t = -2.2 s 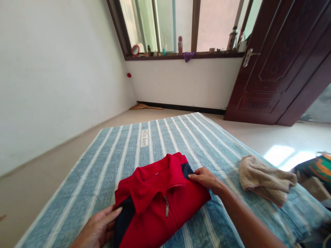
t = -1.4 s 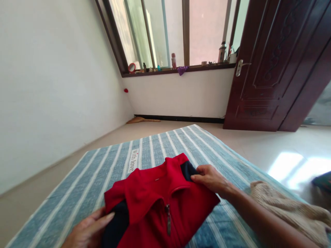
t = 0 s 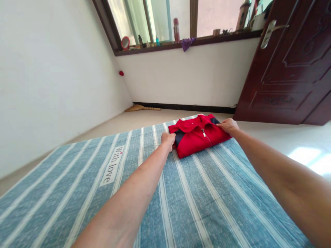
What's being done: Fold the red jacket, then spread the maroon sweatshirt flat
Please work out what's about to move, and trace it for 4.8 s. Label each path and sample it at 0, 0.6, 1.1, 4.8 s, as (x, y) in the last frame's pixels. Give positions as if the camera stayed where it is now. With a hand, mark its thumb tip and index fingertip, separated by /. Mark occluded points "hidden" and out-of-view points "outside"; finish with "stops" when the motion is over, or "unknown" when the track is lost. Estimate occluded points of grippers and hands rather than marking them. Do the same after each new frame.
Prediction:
red jacket with navy shoulders: (200, 135) (196, 136) (197, 172) (197, 172)
right hand: (216, 124)/(220, 127) (201, 129)/(205, 127) (182, 179)/(183, 170) outside

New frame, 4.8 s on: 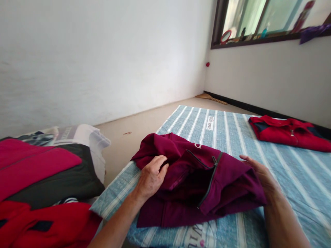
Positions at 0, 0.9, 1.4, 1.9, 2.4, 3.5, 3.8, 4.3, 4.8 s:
left hand: (167, 164)/(171, 159) (169, 175)/(169, 168) (175, 180)/(174, 170) (185, 177)/(184, 179) (195, 181)/(192, 182) (192, 180)/(187, 193) stops
right hand: (244, 156)/(239, 157) (222, 204)/(219, 197) (195, 200)/(191, 195) (193, 185)/(193, 189) (198, 185)/(201, 191) (195, 188)/(201, 192) (196, 189)/(200, 193) (196, 190)/(200, 192) (197, 187)/(200, 191)

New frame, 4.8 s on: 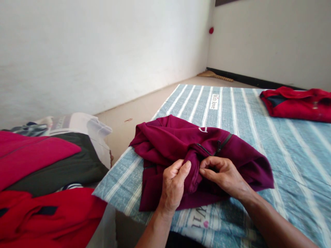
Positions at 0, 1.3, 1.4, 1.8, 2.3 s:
right hand: (198, 171)/(201, 174) (196, 183)/(199, 181) (196, 183)/(200, 181) (195, 183)/(200, 181) (196, 179)/(201, 180)

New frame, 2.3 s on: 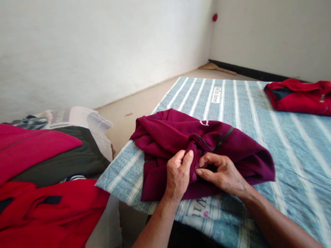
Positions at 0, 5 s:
maroon sweatshirt: (199, 153) (201, 141)
right hand: (196, 172)/(201, 172) (198, 161)/(205, 159)

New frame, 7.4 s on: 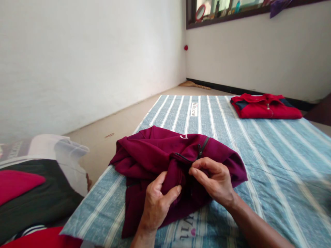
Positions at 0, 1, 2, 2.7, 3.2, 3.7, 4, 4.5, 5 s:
maroon sweatshirt: (175, 171) (176, 171) (177, 169) (178, 171) (179, 171) (180, 172) (181, 171) stops
left hand: (179, 186)/(178, 181) (169, 190)/(175, 182) (174, 171)/(180, 171) (178, 170)/(181, 166) (173, 171)/(177, 173) (168, 178)/(168, 173) (163, 192)/(161, 180) (167, 201)/(162, 182) (153, 176)/(157, 171)
right hand: (192, 170)/(192, 173) (193, 154)/(195, 149) (193, 160)/(190, 152) (193, 162)/(185, 162) (194, 163)/(185, 163) stops

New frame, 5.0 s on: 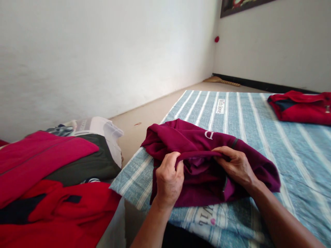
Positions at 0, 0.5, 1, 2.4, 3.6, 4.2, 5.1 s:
left hand: (178, 159)/(181, 155) (181, 156)/(183, 153) (183, 165)/(184, 155) (199, 179)/(201, 178) (204, 181)/(202, 186) (205, 165)/(202, 170) (203, 167)/(206, 161)
right hand: (216, 157)/(211, 154) (215, 157)/(211, 154) (215, 158)/(211, 154) (215, 156)/(211, 153) (215, 156)/(210, 153) (213, 163)/(210, 150) (212, 158)/(213, 162)

